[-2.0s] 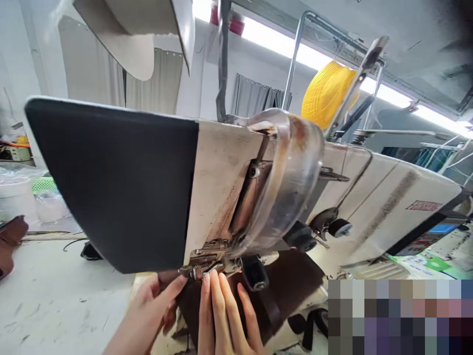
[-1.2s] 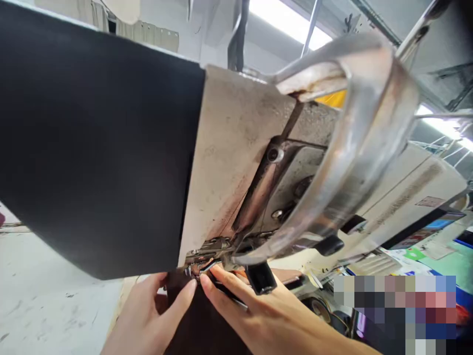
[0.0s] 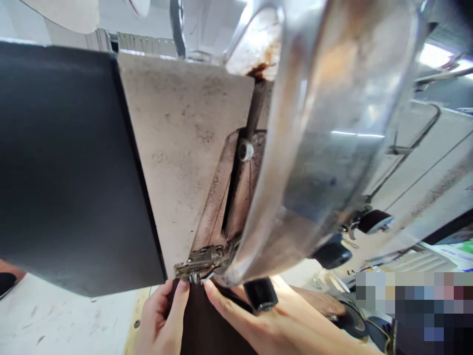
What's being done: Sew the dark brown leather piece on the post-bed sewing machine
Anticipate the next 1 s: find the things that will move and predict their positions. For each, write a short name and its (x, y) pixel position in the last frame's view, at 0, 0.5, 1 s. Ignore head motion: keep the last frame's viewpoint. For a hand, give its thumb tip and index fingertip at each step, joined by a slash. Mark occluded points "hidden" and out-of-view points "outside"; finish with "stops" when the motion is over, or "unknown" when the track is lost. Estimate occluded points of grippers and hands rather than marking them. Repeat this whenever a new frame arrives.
right hand: (229, 321)/(205, 287) (223, 333)/(209, 287) outside/(202, 286)

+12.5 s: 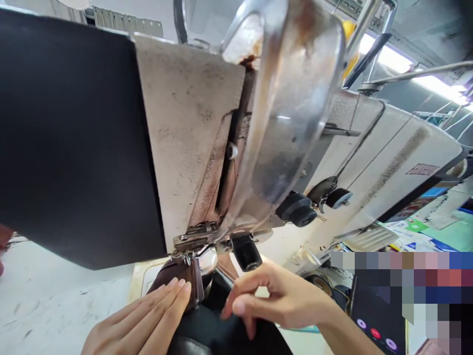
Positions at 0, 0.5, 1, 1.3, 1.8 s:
dark brown leather piece: (203, 320) (186, 310) (190, 308) (192, 309) (194, 309)
left hand: (168, 337)/(182, 298) (161, 337)/(181, 310) (163, 341)/(187, 297) (173, 338)/(189, 285) (157, 306)/(189, 279)
right hand: (226, 305)/(220, 326) (203, 299)/(200, 312) (206, 294)/(203, 308) (207, 289)/(199, 297) (210, 278)/(202, 283)

